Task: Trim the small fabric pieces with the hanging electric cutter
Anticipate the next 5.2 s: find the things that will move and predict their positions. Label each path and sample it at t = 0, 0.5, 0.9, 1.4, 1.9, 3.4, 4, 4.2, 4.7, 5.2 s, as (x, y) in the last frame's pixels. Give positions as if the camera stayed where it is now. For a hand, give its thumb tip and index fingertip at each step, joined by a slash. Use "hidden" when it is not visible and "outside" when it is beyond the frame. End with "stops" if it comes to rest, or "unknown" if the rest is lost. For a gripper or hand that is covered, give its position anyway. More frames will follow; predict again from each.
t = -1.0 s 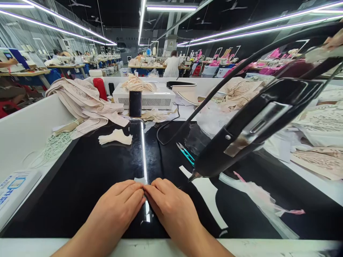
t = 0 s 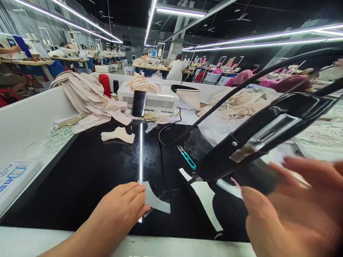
black electric cutter: (260, 137) (212, 139) (195, 141) (194, 141) (189, 140) (250, 164) (246, 167) (246, 168) (251, 163) (250, 165)
left hand: (148, 206)/(146, 200) (148, 208)/(147, 201) (149, 207)/(146, 200) (149, 208)/(147, 200) (150, 206)/(147, 200) (152, 217)/(151, 203) (156, 221)/(154, 203) (168, 233)/(166, 211) (172, 233)/(170, 212) (171, 233)/(169, 211)

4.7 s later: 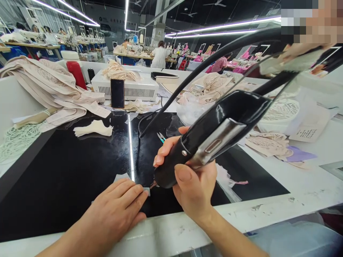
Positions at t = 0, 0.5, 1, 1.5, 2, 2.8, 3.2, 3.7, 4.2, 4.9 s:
black electric cutter: (210, 137) (209, 139) (207, 141) (142, 132) (113, 131) (119, 135) (120, 134) (122, 129) (149, 139) (147, 142)
thin translucent fabric piece: (126, 178) (126, 178) (125, 178) (115, 189) (116, 193) (112, 193) (114, 194) (116, 194) (117, 191) (116, 190)
left hand: (149, 212)/(149, 194) (148, 212)/(149, 193) (142, 211)/(146, 194) (97, 204)/(103, 192) (91, 205)/(101, 196) (85, 215)/(94, 197) (86, 218)/(95, 201) (85, 216)/(93, 197) (86, 218)/(93, 198) (91, 219)/(96, 196)
right hand: (175, 161)/(183, 138) (174, 160)/(182, 143) (177, 164)/(182, 141) (99, 175)/(125, 142) (76, 169)/(102, 145) (79, 170)/(108, 147) (79, 168)/(109, 147) (84, 165)/(111, 140) (109, 171)/(129, 141) (110, 175)/(129, 141)

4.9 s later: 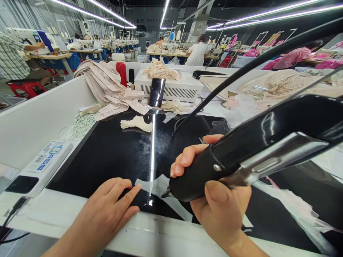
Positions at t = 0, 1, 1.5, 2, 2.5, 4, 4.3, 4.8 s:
black electric cutter: (257, 148) (185, 127) (183, 129) (220, 122) (267, 159) (224, 129) (220, 129) (216, 130)
left hand: (138, 206)/(140, 186) (139, 201)/(140, 184) (138, 201)/(140, 184) (135, 203)/(140, 189) (138, 203)/(144, 193) (144, 205)/(157, 177) (148, 208)/(159, 175) (150, 210)/(162, 172)
right hand: (202, 174)/(207, 143) (152, 144)/(164, 133) (152, 148)/(164, 139) (178, 147)/(186, 128) (213, 180)/(215, 148) (183, 151)/(189, 137) (181, 149)/(190, 135) (177, 149)/(187, 135)

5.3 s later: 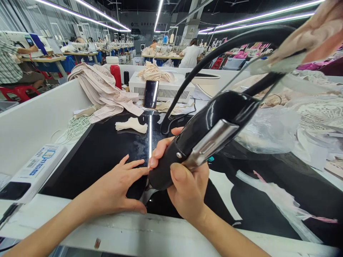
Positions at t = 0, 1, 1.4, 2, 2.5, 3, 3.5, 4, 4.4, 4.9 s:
black electric cutter: (203, 139) (233, 116) (235, 118) (233, 128) (224, 132) (233, 138) (254, 150) (260, 151) (272, 136) (267, 150)
thin translucent fabric piece: (149, 192) (156, 171) (160, 177) (161, 180) (160, 181) (160, 181) (161, 182) (163, 176) (170, 188) (169, 189)
left hand: (144, 209)/(156, 171) (135, 161)/(142, 162) (162, 187)/(165, 170) (166, 195)/(169, 173) (164, 199)/(168, 174) (165, 201)/(169, 174) (166, 202)/(172, 175) (161, 202)/(167, 174) (166, 216)/(172, 201) (163, 204)/(176, 199)
right hand: (166, 159)/(173, 144) (183, 141)/(203, 126) (191, 134)/(208, 125) (192, 140)/(209, 134) (189, 144)/(205, 139) (191, 149)/(207, 140) (204, 164)/(215, 151) (207, 163)/(221, 152) (228, 144)/(238, 135) (210, 167)/(224, 152)

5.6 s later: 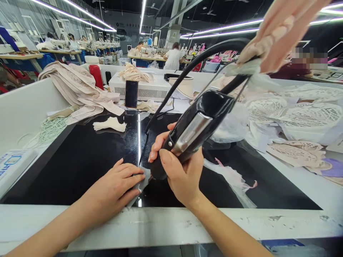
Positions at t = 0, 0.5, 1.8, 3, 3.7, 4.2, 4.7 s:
black electric cutter: (193, 132) (191, 128) (181, 145) (210, 130) (220, 127) (209, 117) (213, 117)
thin translucent fabric piece: (144, 177) (143, 173) (135, 189) (148, 177) (150, 176) (146, 175) (141, 177)
left hand: (136, 190)/(148, 181) (134, 192)/(148, 180) (137, 199)/(149, 181) (143, 194)/(155, 175) (142, 187)/(153, 170) (137, 167)/(138, 168) (136, 165)/(136, 172)
right hand: (154, 147)/(172, 135) (158, 138)/(173, 130) (142, 164)/(156, 143) (176, 136)/(188, 134) (185, 132)/(195, 131) (198, 133)/(217, 114) (146, 170)/(138, 164)

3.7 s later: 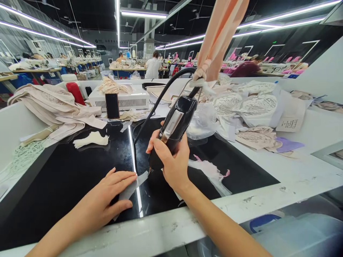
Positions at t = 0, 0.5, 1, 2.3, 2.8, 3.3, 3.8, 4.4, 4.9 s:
black electric cutter: (173, 131) (165, 123) stops
thin translucent fabric piece: (133, 185) (130, 185) (121, 188) (92, 136) (96, 137) (94, 140) stops
left hand: (128, 198)/(137, 178) (122, 178)/(123, 179) (119, 176)/(120, 183) (92, 132)/(91, 130) (96, 138)/(94, 135) (95, 147)/(98, 149) (135, 199)/(150, 201) (159, 200)/(169, 197) (158, 199)/(168, 198)
right hand: (151, 138)/(161, 135) (163, 137)/(175, 118) (126, 179)/(118, 176) (97, 131)/(97, 135) (101, 137)/(102, 139) (78, 238)/(87, 229) (183, 192)/(179, 189) (179, 188)/(178, 193) (181, 187)/(177, 192)

